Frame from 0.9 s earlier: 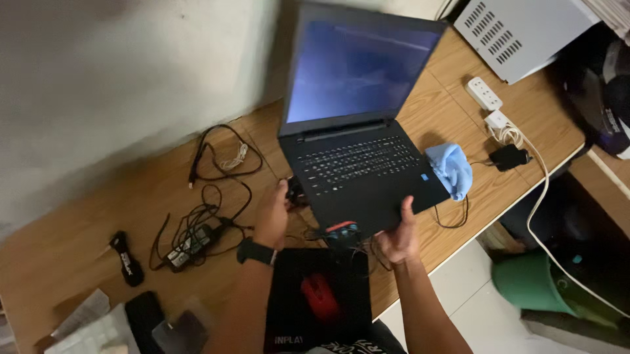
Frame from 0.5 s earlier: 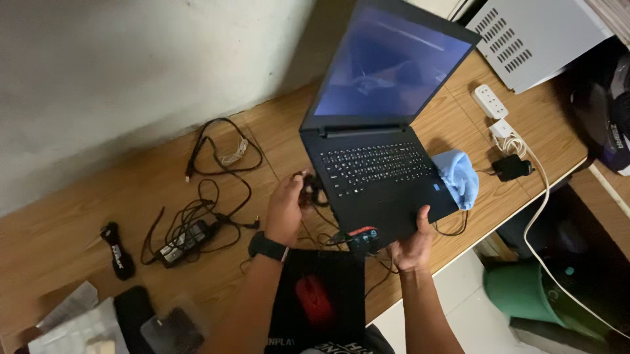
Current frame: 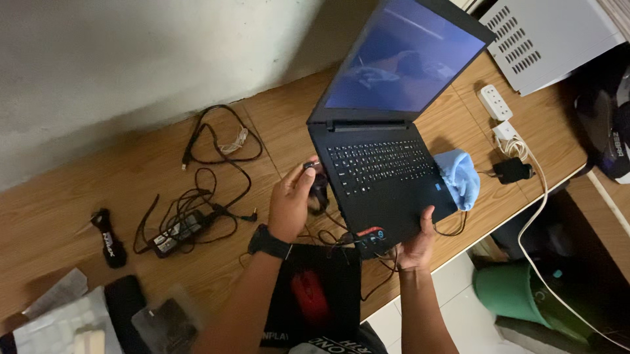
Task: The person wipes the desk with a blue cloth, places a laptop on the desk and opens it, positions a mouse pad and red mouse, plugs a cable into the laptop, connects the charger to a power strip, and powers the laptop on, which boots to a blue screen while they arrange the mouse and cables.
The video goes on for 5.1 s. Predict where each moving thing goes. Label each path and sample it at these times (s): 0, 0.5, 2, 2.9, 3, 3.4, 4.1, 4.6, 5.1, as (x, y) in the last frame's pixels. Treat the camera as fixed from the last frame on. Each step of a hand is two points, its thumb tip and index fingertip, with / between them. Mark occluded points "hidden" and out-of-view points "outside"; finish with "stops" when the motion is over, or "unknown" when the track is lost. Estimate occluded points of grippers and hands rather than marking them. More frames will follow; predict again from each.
bundled black USB cable: (318, 191) (319, 212) (287, 199) (288, 189) (288, 186) (294, 196) (300, 196) stops
black plug-in charger with thin cable: (512, 171) (512, 171) (512, 171) (512, 171) (512, 171) (512, 171) (520, 177) (541, 181) (579, 185)
left hand: (313, 170)/(319, 160) (319, 188)/(328, 191) (294, 180)/(305, 188) (309, 200)/(304, 192) (308, 197)/(301, 189) (322, 213)/(313, 195) (400, 252)/(392, 247) (446, 262)/(439, 253) (398, 228)/(392, 221)
right hand: (432, 208)/(410, 194) (429, 207)/(403, 193) (405, 198)/(376, 189) (382, 251)/(381, 236) (383, 256)/(383, 244) (401, 261)/(405, 258) (440, 226)/(448, 214) (502, 247)/(505, 242) (542, 194)/(547, 189)

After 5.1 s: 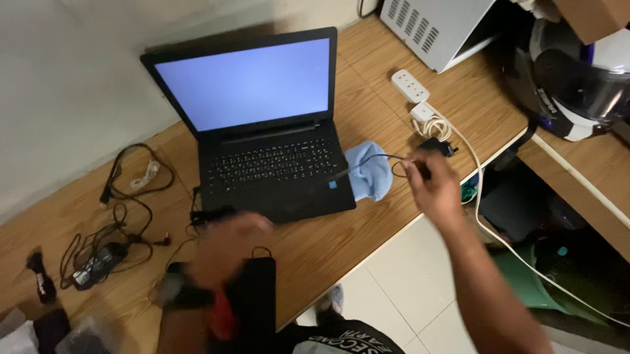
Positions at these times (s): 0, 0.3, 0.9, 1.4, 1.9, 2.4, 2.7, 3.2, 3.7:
black laptop: (266, 141) (266, 141) (266, 141) (266, 141) (266, 141) (266, 141) (266, 141) (259, 142) (221, 161)
bundled black USB cable: (212, 214) (212, 214) (212, 214) (212, 214) (212, 214) (188, 221) (202, 226) (192, 223) (159, 256)
black plug-in charger with thin cable: (434, 149) (406, 142) (348, 128) (366, 57) (377, 85) (371, 86) stops
left hand: (262, 227)/(264, 221) (154, 145)/(160, 151) (112, 65)/(127, 78) (137, 67)/(142, 67) (181, 147)/(172, 135) (186, 223)/(177, 207) (198, 218)/(189, 211) (192, 221)/(191, 224) (157, 253)/(150, 245)
right hand: (404, 166)/(408, 160) (398, 143)/(398, 140) (384, 36)/(388, 39) outside/(365, 3) (365, 24)/(366, 24) (341, 112)/(342, 106) (334, 149)/(341, 147) (325, 145)/(337, 143) (291, 154)/(300, 153)

